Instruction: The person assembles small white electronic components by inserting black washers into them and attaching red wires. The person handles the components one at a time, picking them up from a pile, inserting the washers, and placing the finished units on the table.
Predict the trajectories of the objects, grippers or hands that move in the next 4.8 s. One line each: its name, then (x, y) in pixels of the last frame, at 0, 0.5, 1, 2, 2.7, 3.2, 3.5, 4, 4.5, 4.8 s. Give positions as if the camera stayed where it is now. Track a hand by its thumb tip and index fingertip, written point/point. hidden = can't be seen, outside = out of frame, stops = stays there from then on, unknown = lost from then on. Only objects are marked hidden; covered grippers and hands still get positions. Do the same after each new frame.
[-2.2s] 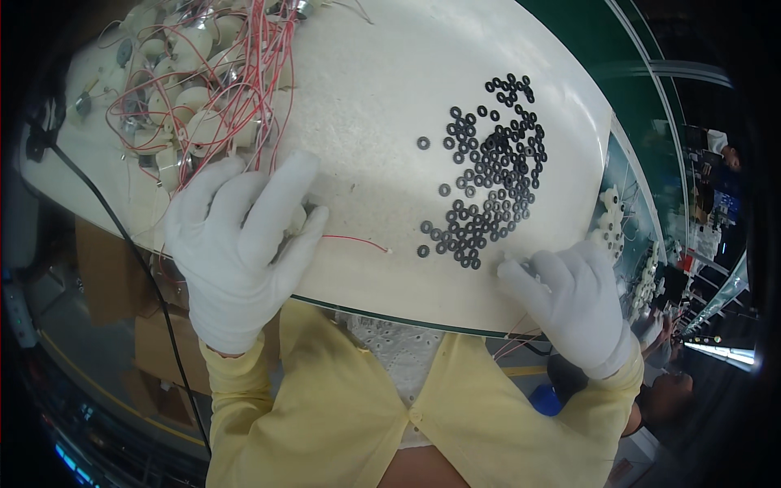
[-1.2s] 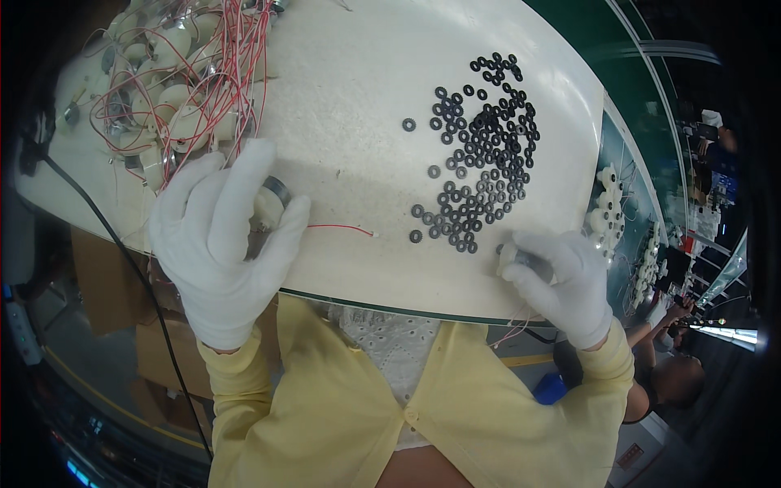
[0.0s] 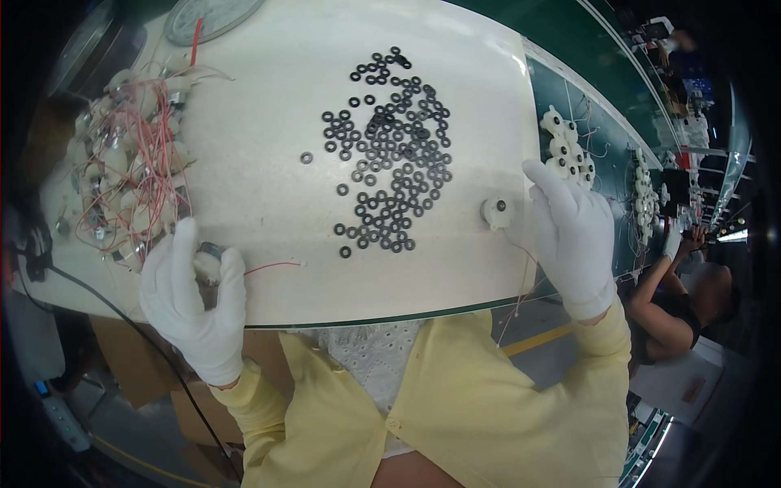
white motor with red wires: (499, 213) (505, 254) (518, 236) (544, 196) stops
white motor with red wires: (207, 264) (149, 327) (162, 347) (463, 318) (484, 210) (485, 217) (476, 218) (443, 244) (433, 257) (445, 271)
white motor with red wires: hidden hidden hidden hidden hidden hidden hidden (284, 276) (297, 299) (306, 315)
left hand: (218, 254)/(188, 214) (147, 340)/(103, 321) (160, 371)/(97, 343) (447, 315)/(426, 254) (184, 55)/(177, 68) (232, 146)/(226, 133) (263, 209)/(260, 192) (285, 270)/(266, 236) (298, 286)/(278, 274) (299, 315)/(308, 315)
right hand: (526, 207)/(529, 176) (487, 277)/(494, 244) (510, 209)/(513, 181) (472, 320)/(431, 318) (510, 235)/(489, 226) (489, 240)/(477, 195) (480, 238)/(475, 206) (448, 259)/(432, 221) (424, 276)/(422, 235) (443, 283)/(440, 254)

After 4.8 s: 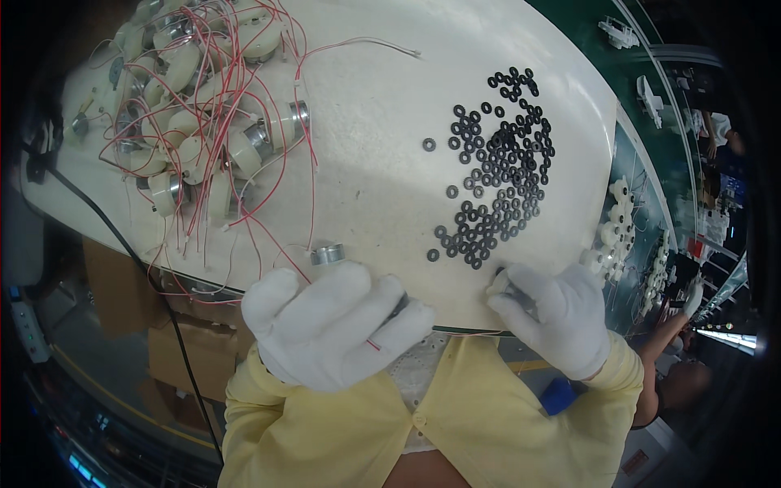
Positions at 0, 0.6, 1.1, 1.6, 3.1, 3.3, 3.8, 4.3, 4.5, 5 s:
white motor with red wires: (509, 292) (520, 275) (535, 278) (596, 304) hidden hidden hidden hidden hidden hidden
white motor with red wires: (393, 307) (395, 348) (336, 389) (386, 301) (565, 314) (565, 289) (538, 253) (537, 246) (538, 241) (525, 244)
white motor with red wires: (328, 259) (328, 259) (328, 259) (328, 259) hidden (344, 267) hidden hidden hidden hidden
black washer: (499, 271) (513, 268) (540, 273) hidden hidden hidden hidden hidden hidden hidden
left hand: (381, 305)/(399, 309) (384, 340)/(411, 345) (353, 400)/(314, 348) (352, 287)/(403, 300) (364, 243)/(380, 197) (332, 244)/(338, 206) (378, 200)/(395, 155) (358, 212)/(359, 178) (367, 219)/(362, 183) (374, 226)/(365, 190)
right hand: (499, 300)/(513, 276) (531, 268)/(534, 255) (524, 292)/(544, 252) (579, 313)/(603, 285) (554, 307)/(550, 296) (570, 286)/(566, 270) (548, 274)/(548, 239) (544, 253)/(537, 214) (537, 251)/(539, 211) (517, 255)/(532, 228)

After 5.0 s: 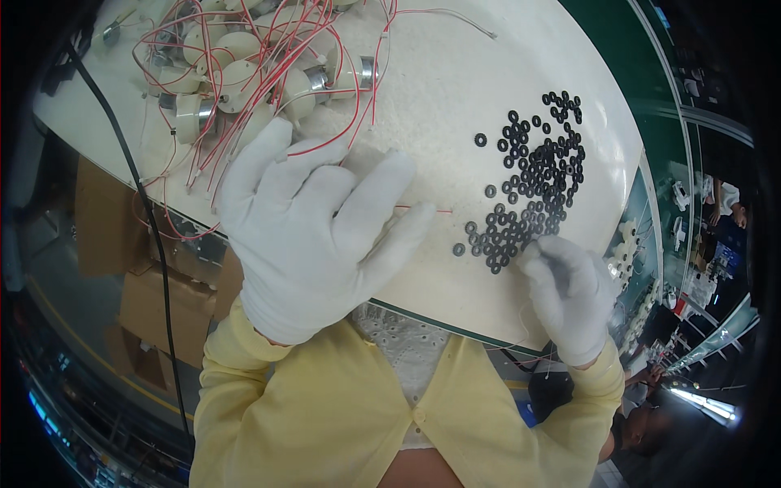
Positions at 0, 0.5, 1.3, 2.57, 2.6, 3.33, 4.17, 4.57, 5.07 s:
white motor with red wires: (535, 259) (522, 314) (520, 318) (524, 309) (524, 309) (537, 307) (586, 338) (577, 317) (603, 323)
white motor with red wires: hidden hidden (347, 246) (345, 243) (344, 242) (346, 239) (304, 203) (292, 208) (295, 193)
black washer: hidden (520, 296) (517, 298) (515, 296) (515, 296) (533, 302) (570, 312) (581, 315) hidden
left hand: (396, 206)/(401, 164) (377, 215)/(394, 171) (383, 216)/(389, 168) (380, 205)/(396, 160) (379, 206)/(394, 159) (362, 202)/(390, 164) (340, 182)/(334, 155) (328, 193)/(310, 169) (296, 149)/(301, 130)
right hand: (524, 268)/(545, 244) (510, 323)/(531, 310) (504, 319)/(530, 310) (517, 318)/(536, 291) (514, 319)/(536, 293) (549, 310)/(561, 278) (569, 337)/(597, 320) (567, 326)/(588, 318) (600, 357)/(622, 341)

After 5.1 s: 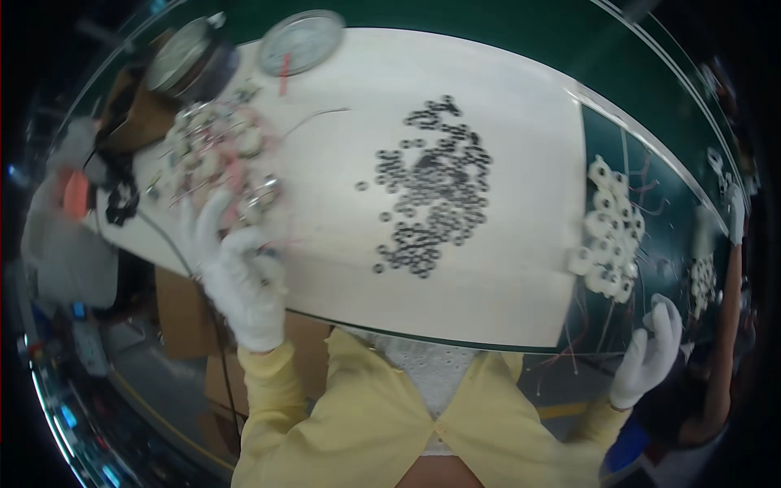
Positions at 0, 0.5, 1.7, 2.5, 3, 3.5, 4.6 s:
white motor with red wires: (269, 262) hidden (512, 258) (493, 248) (487, 276) (490, 280) (520, 300)
white motor with red wires: (267, 189) hidden (285, 207) (337, 274) (337, 281) (334, 285) (315, 279)
left hand: (240, 240)/(258, 228) (244, 221)/(257, 175) (295, 212)/(272, 187) (332, 276)/(324, 261) (346, 283)/(325, 258) (347, 286)/(327, 265) (295, 287)/(298, 263)
right hand: (636, 330)/(654, 301) (278, 269)/(215, 246) (503, 275)/(503, 241) (490, 266)/(485, 229) (484, 290)/(483, 258) (486, 290)/(484, 260) (532, 303)/(523, 263)

